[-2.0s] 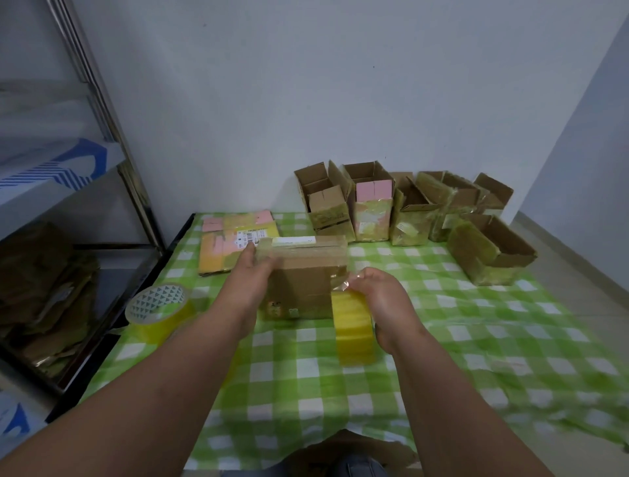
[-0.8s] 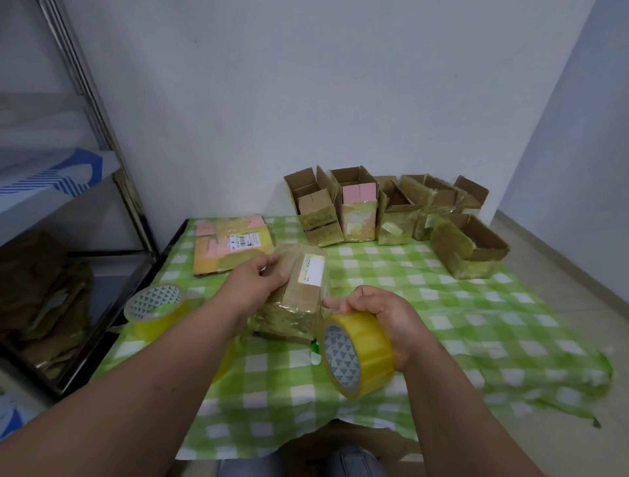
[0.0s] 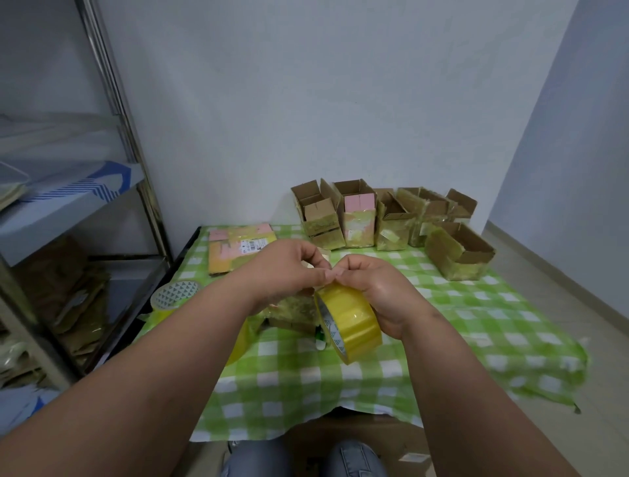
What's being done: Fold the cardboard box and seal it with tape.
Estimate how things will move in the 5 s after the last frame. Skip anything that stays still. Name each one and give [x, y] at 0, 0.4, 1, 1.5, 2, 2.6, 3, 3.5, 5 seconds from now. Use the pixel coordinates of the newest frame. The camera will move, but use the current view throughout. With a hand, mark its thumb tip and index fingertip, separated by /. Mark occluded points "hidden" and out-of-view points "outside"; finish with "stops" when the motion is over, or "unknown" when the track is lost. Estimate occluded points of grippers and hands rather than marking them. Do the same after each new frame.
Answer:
brown cardboard box with white label: [293, 311] [293, 311] [293, 311] [293, 311] [293, 311] [293, 311] [293, 311] [290, 273] [293, 271]
yellow tape roll: [348, 323] [324, 295] [333, 294] [365, 315] [366, 320] [350, 329] [349, 329] [354, 328] [356, 333]
left hand: [341, 275]/[327, 277] [294, 249]/[287, 254] [258, 249]/[256, 251] [239, 252]/[240, 253] [234, 276]/[236, 279] [260, 293]/[245, 303] [260, 300]/[269, 289] [270, 302]/[278, 276] [298, 297]/[286, 279]
right hand: [328, 274]/[331, 281] [326, 276]/[328, 255] [348, 276]/[348, 289] [347, 273]/[368, 294] [338, 287]/[363, 298] [333, 291]/[330, 294] [329, 298]/[328, 306] [327, 299]/[330, 294] [314, 292]/[327, 263]

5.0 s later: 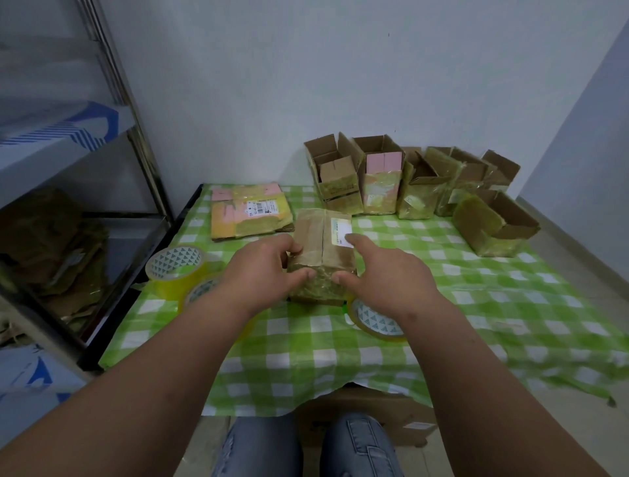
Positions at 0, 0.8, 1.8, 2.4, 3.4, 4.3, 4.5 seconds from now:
brown cardboard box with white label: [322, 255] [321, 256] [338, 229] [329, 234] [325, 238] [321, 234] [321, 230]
yellow tape roll: [378, 317] [378, 317] [332, 292] [315, 296] [320, 303] stops
green utility knife: [343, 318] [343, 318] [343, 318] [343, 318] [343, 318] [349, 249] [335, 249]
left hand: [314, 271]/[299, 250] [310, 274]/[300, 251] [321, 251]/[314, 227] [299, 239]/[303, 228] [309, 257]/[298, 223] [301, 270]/[299, 226] [303, 270]/[299, 224]
right hand: [333, 267]/[348, 233] [340, 272]/[339, 237] [326, 274]/[339, 255] [317, 285]/[311, 294] [366, 279]/[360, 287] [345, 254]/[344, 254] [330, 254]/[327, 254]

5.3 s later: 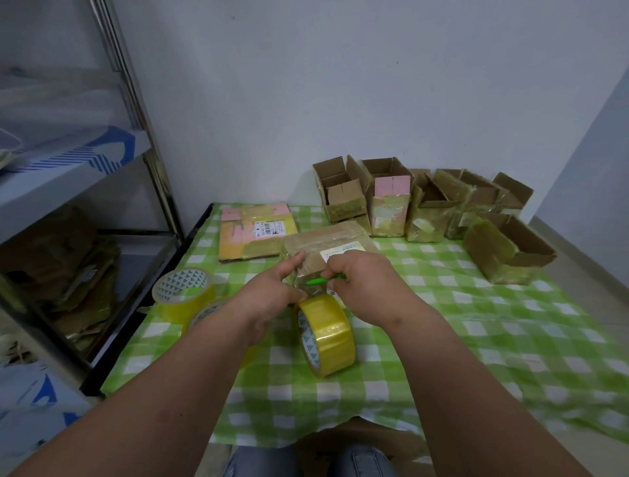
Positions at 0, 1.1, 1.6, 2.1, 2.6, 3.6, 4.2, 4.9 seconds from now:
yellow tape roll: [325, 334] [326, 340] [327, 340] [353, 323] [360, 301] [353, 323] [344, 339] [333, 346]
green utility knife: [327, 279] hidden hidden hidden [372, 322] stops
left hand: [307, 297]/[306, 251] [313, 299]/[310, 252] [302, 268]/[299, 247] [309, 276]/[300, 259] [303, 274]/[301, 252] [370, 295]/[354, 252] [349, 299]/[350, 278] [321, 295]/[328, 304]
right hand: [329, 280]/[321, 277] [313, 292]/[311, 298] [317, 295]/[325, 297] [348, 281]/[357, 284] [363, 260]/[367, 264] [362, 275]/[360, 283] [350, 283]/[343, 292] [329, 292]/[346, 285]

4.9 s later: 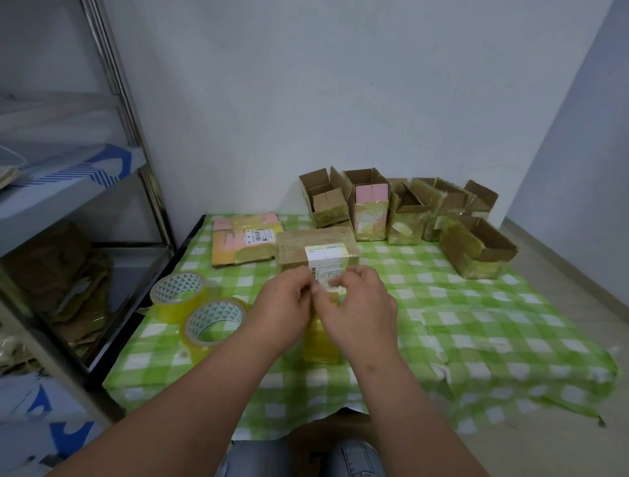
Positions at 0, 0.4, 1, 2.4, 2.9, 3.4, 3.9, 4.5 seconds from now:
brown cardboard box with white label: [317, 256] [317, 256] [317, 256] [320, 266] [322, 270] [322, 272] [322, 273] [325, 231]
yellow tape roll: [320, 336] [306, 321] [315, 334] stops
left hand: [308, 289]/[313, 297] [296, 279]/[290, 291] [283, 264]/[265, 243] [298, 240]/[292, 243] [290, 250]/[289, 250] [287, 248]/[280, 239] [288, 246]/[286, 252] [286, 231]/[280, 226]
right hand: [314, 285]/[329, 279] [305, 322]/[315, 274] [317, 290]/[320, 291] [333, 240]/[343, 242] [351, 246]/[342, 255] [354, 246]/[358, 233] [354, 250]/[349, 251] [365, 225]/[370, 233]

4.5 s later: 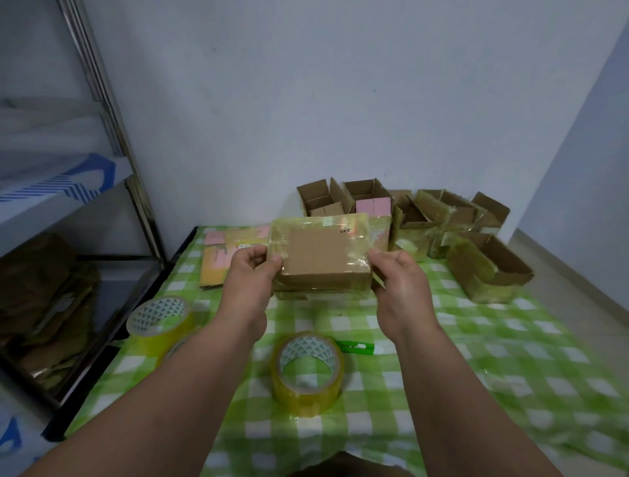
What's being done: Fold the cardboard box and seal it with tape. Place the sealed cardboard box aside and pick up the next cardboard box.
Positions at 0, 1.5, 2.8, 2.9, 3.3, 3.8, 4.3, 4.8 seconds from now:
brown cardboard box with white label: [320, 256] [454, 268] stops
pink and yellow cardboard box: [231, 250] [231, 250] [231, 250] [231, 250] [239, 246] [216, 190] [270, 248] [296, 275]
left hand: [278, 254]/[272, 248] [442, 277]/[422, 244] [240, 281]/[242, 254] [240, 281]/[241, 253] [229, 274]/[241, 251] [184, 198]/[196, 198] [198, 234]/[208, 233] [247, 261]/[253, 271]
right hand: [366, 249]/[372, 259] [459, 291]/[488, 277] [297, 286]/[291, 266] [293, 286]/[287, 267] [286, 288]/[276, 262] [279, 283]/[294, 238] [344, 249]/[357, 239] [334, 269]/[362, 254]

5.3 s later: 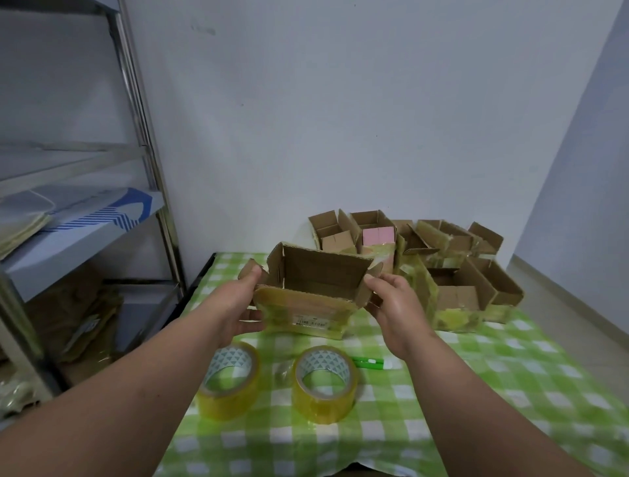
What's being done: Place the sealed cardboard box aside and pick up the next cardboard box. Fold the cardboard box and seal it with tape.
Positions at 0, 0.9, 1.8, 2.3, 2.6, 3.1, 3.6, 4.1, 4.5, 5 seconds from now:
pink and yellow cardboard box: [313, 291] [319, 295] [314, 298] [313, 299] [314, 297] [315, 297] [316, 299] [314, 306] stops
left hand: [258, 266]/[267, 285] [300, 288]/[295, 284] [292, 283]/[294, 268] [292, 283]/[286, 261] [291, 283]/[290, 264] [292, 274]/[291, 270] [281, 279]/[277, 250] [286, 281]/[297, 265] [301, 286]/[288, 262] [306, 293]/[284, 264]
right hand: [362, 278]/[369, 276] [365, 254]/[358, 249] [335, 268]/[344, 255] [329, 267]/[332, 265] [327, 265]/[337, 245] [329, 280]/[340, 264] [350, 283]/[363, 245] [348, 283]/[335, 272] [348, 283]/[341, 275] [350, 283]/[347, 273]

